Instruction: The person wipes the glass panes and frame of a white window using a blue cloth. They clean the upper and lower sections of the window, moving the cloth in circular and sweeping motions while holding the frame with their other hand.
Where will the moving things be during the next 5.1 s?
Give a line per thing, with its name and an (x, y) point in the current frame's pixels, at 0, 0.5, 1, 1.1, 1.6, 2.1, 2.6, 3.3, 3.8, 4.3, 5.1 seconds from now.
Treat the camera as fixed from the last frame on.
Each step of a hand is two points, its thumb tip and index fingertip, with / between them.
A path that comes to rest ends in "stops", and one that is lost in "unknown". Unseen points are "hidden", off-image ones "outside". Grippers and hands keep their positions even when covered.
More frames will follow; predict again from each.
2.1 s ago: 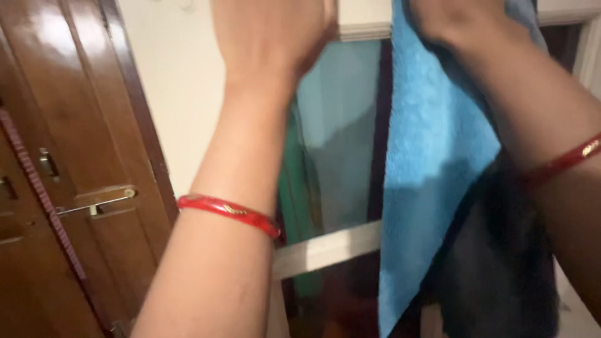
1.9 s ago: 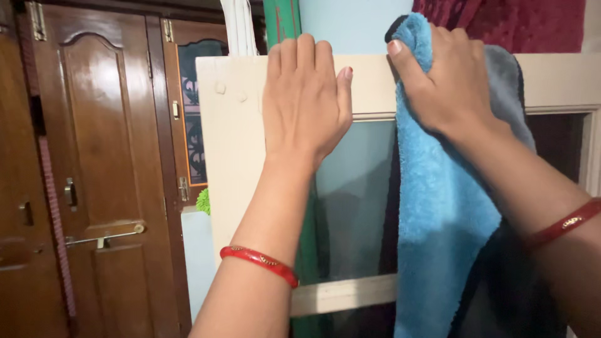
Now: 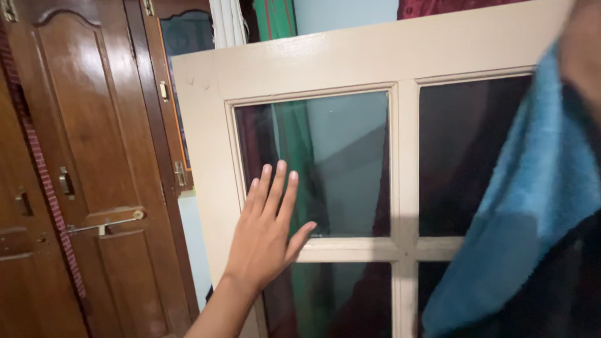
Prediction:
blue and grey cloth: hidden hidden (524, 214) (495, 193) (528, 252) (468, 214) (406, 190) (325, 198) (292, 186) (354, 152) (287, 189)
white window shutter with glass panes: (404, 235) (402, 235) (397, 227) (398, 230) (394, 229) (378, 232) (354, 229) (347, 225) (366, 216) (364, 180) (372, 218)
left hand: (313, 224)/(291, 173) (323, 220)/(295, 172) (286, 198)/(279, 158) (286, 199)/(280, 159) (281, 196)/(249, 153) (270, 193)/(237, 148) (269, 197)/(239, 152) (247, 202)/(213, 152) (247, 190)/(218, 148) (235, 107)/(201, 67) (215, 111)/(176, 67)

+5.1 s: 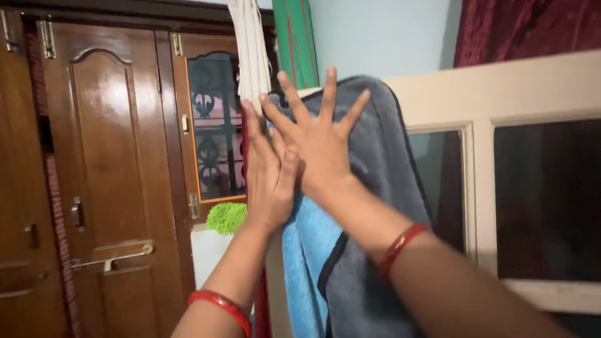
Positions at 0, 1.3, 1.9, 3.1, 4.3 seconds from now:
blue and grey cloth: (347, 230) (513, 216) (451, 211) (572, 242) (360, 229)
white window shutter with glass panes: (474, 268) (480, 274) (464, 275) (472, 289) (472, 276)
left hand: (292, 148)/(246, 104) (316, 150)/(281, 106) (316, 148)/(279, 108) (318, 196)/(272, 156) (320, 212)/(264, 164)
right hand: (275, 132)/(265, 97) (441, 100)/(435, 58) (380, 107)/(374, 70) (534, 113)/(548, 77) (273, 144)/(261, 112)

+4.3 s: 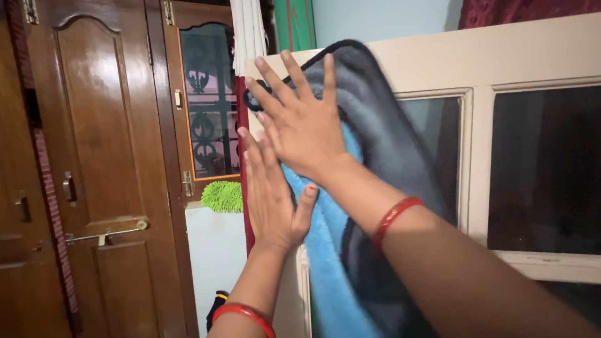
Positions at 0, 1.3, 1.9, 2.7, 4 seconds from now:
blue and grey cloth: (357, 202) (458, 213) (445, 219) (557, 229) outside
white window shutter with glass panes: (470, 244) (480, 259) (466, 258) (470, 261) (471, 256)
left hand: (317, 181)/(259, 131) (317, 182)/(280, 134) (319, 182)/(283, 135) (317, 185)/(282, 135) (328, 199)/(286, 154)
right hand: (269, 112)/(257, 78) (424, 86)/(408, 56) (436, 65)/(444, 17) (566, 92)/(560, 33) outside

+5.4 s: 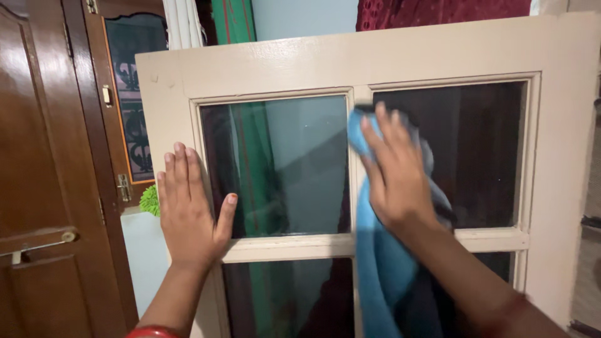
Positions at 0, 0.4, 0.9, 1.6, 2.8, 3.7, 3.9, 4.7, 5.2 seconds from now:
blue and grey cloth: (399, 239) (413, 231) (410, 232) (512, 254) (509, 238) (517, 284) (510, 225) (514, 287) (516, 278)
left hand: (234, 193)/(188, 149) (237, 195)/(189, 151) (235, 193)/(187, 148) (235, 193)/(188, 148) (324, 204)/(280, 157) (425, 205)/(382, 156) (424, 205)/(374, 158) (400, 227)/(370, 170) (395, 236)/(375, 180)
right hand: (369, 167)/(364, 131) (398, 136)/(427, 96) (386, 142)/(394, 99) (501, 175)/(516, 134) (515, 143)/(526, 99) (525, 177)/(526, 145) (527, 95)/(529, 92) (513, 220)/(518, 189) (525, 198)/(537, 164)

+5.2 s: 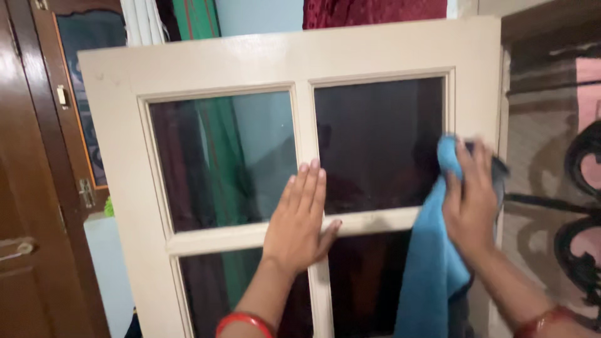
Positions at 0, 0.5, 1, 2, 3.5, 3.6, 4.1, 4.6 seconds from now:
blue and grey cloth: (441, 249) (401, 203) (382, 201) (379, 219) (267, 227) (277, 221) (287, 211) (286, 226)
left hand: (339, 219)/(319, 169) (261, 191)/(225, 144) (243, 183)/(195, 145) (240, 183)/(193, 144) (288, 182)/(255, 135) (293, 167)/(257, 123) (282, 165)/(276, 120) (308, 155)/(282, 116)
right hand: (448, 179)/(455, 150) (401, 118)/(421, 86) (385, 124)/(397, 91) (383, 140)/(383, 107) (260, 143)/(248, 110) (299, 125)/(293, 96) (321, 127)/(329, 84) (331, 169)/(331, 121)

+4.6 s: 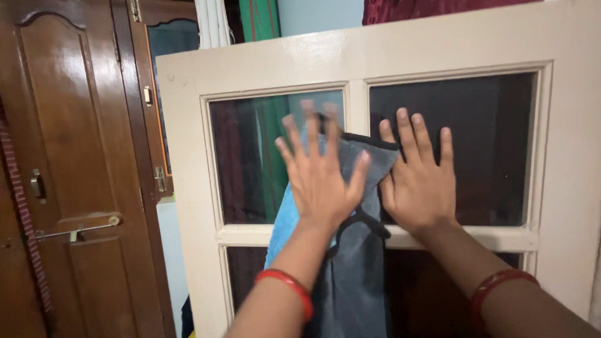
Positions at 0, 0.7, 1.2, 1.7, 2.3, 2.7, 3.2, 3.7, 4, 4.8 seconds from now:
blue and grey cloth: (333, 230) (350, 231) (328, 210) (279, 240) (291, 250) (269, 218) (299, 220) (311, 220) (272, 241) (301, 217)
left hand: (362, 157)/(337, 115) (374, 177)/(329, 123) (356, 137)/(313, 86) (293, 168)/(269, 122) (318, 165)/(283, 120) (276, 134)/(243, 95) (308, 145)/(282, 103) (336, 134)/(318, 90) (276, 150)/(241, 118) (325, 142)/(309, 93)
right hand: (386, 174)/(390, 122) (385, 168)/(395, 122) (376, 170)/(388, 124) (378, 164)/(394, 121) (377, 165)/(395, 121) (379, 165)/(396, 123) (375, 168)/(394, 121) (380, 166)/(394, 119) stops

